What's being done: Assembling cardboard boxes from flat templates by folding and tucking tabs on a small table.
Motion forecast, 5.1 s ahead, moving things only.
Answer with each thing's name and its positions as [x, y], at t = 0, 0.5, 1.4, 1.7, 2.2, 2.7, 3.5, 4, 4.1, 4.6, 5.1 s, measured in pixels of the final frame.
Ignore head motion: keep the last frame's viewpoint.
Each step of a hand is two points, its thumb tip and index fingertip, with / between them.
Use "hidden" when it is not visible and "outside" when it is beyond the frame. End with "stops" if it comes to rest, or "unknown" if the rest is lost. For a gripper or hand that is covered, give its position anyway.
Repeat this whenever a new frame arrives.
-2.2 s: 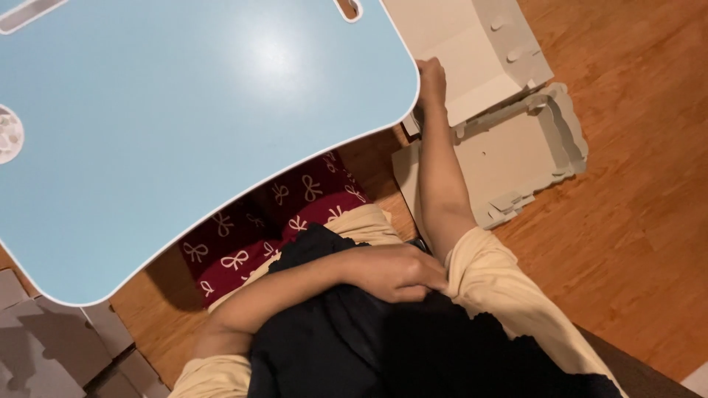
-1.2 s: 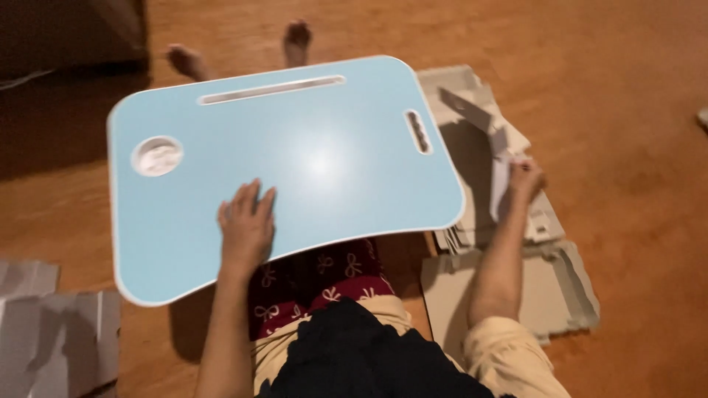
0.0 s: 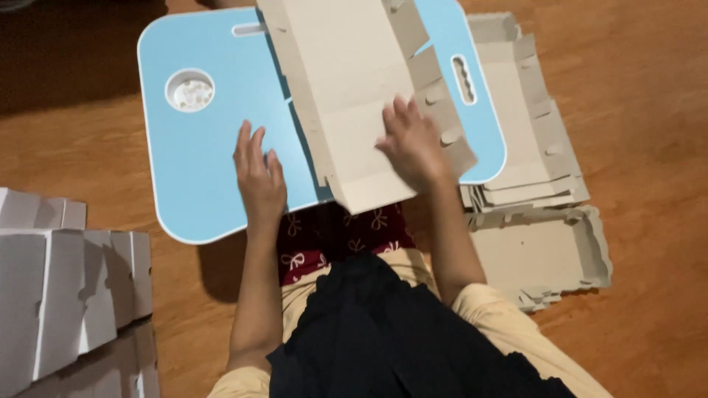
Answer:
cardboard box template: [360, 86] [301, 94] [293, 130] [299, 133] [297, 131] [304, 114] [305, 128] [305, 125] [303, 124] [302, 116] [295, 119]
left hand: [273, 151]/[266, 127] [334, 178]/[312, 141] [317, 229]/[302, 177] [262, 239]/[279, 196] [250, 193]/[245, 185] [329, 199]/[327, 161] [271, 214]/[280, 201] [246, 168]/[235, 166] [239, 150]/[228, 149] [225, 140]/[204, 114] [321, 156]/[311, 121]
right hand: [376, 135]/[382, 102] [318, 156]/[319, 126] [356, 184]/[342, 155] [384, 229]/[349, 167] [375, 161]/[382, 170] [361, 147]/[358, 131] [389, 175]/[380, 168] [408, 137]/[406, 137] [400, 120]/[400, 125] [376, 101]/[395, 106] [310, 150]/[311, 116]

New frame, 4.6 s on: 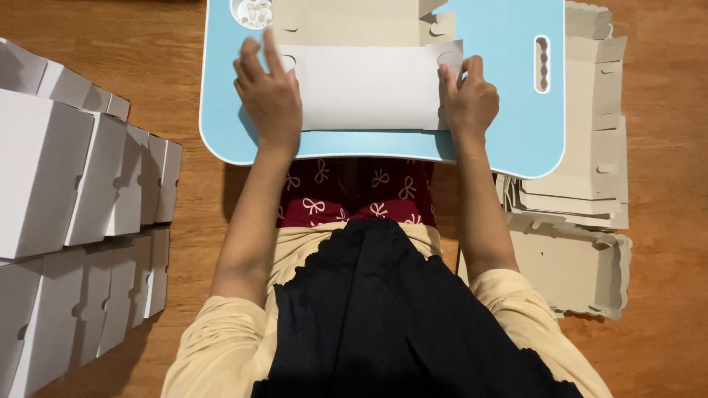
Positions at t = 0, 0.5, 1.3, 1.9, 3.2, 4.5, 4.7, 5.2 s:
cardboard box template: [367, 61] [361, 61] [381, 27] [378, 25] [380, 48] [371, 66] [373, 65] [377, 62]
left hand: [284, 68]/[272, 32] [375, 108]/[375, 69] [380, 84]/[378, 43] [379, 80]/[377, 40] [314, 29]/outside [349, 39]/[335, 3] [343, 37]/[326, 1] [345, 39]/[319, 5]
right hand: [445, 66]/[463, 76] [365, 100]/[376, 64] [380, 38]/[391, 3] outside outside [391, 45]/[404, 11] [389, 41]/[401, 9] [393, 42]/[416, 12]

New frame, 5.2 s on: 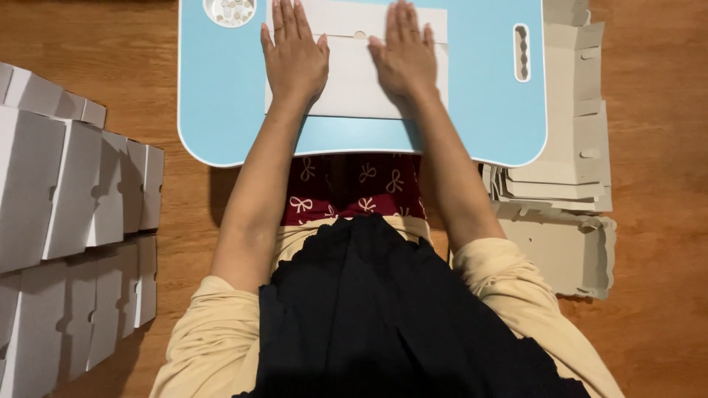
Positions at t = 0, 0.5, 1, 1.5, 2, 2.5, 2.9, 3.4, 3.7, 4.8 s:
cardboard box template: [356, 57] [354, 60] [354, 59] [358, 57] [358, 61] [361, 58] [364, 51] [366, 74] [372, 77] [384, 88]
left hand: [322, 35]/[294, 2] [369, 49]/[362, 13] [321, 39]/[306, 2] [340, 39]/[325, 4] [281, 46]/[263, 14] [273, 74]/[265, 60] [271, 66]/[263, 60] [260, 98]/[275, 85] [269, 129]/[283, 113] [327, 186]/[320, 163]
right hand: [371, 37]/[393, 5] [400, 36]/[423, 6] [389, 36]/[406, 4] [383, 34]/[406, 6] [443, 29]/[468, 10] [448, 62]/[458, 44] [462, 61]/[473, 55] [481, 113]/[469, 101] [466, 120]/[476, 98] [420, 167]/[415, 147]

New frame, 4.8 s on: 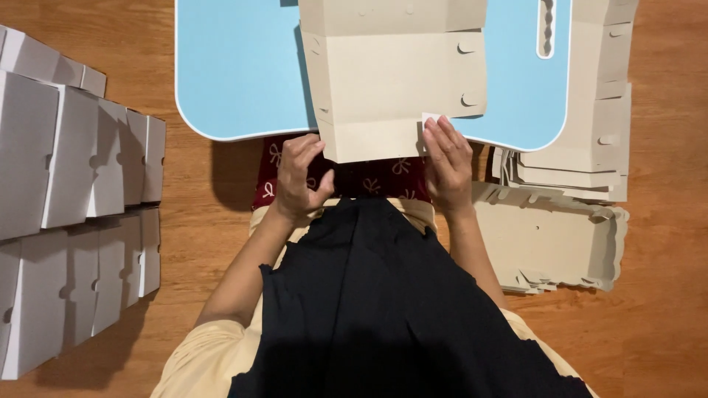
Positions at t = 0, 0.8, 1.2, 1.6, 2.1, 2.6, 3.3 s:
cardboard box template: [393, 64] [379, 59] [378, 56] [360, 55] [354, 48] [361, 11] [373, 4]
left hand: [329, 168]/[322, 144] [384, 140]/[402, 133] [376, 137]/[403, 132] [359, 134]/[405, 130] [367, 135]/[398, 130] [271, 29]/[254, 4] [387, 31]/outside
right hand: [428, 151]/[423, 130] [411, 144]/[403, 140] [473, 109]/[491, 83] [429, 79]/[419, 64] [384, 58]/[404, 18] [376, 64]/[397, 29] [377, 64]/[398, 29]

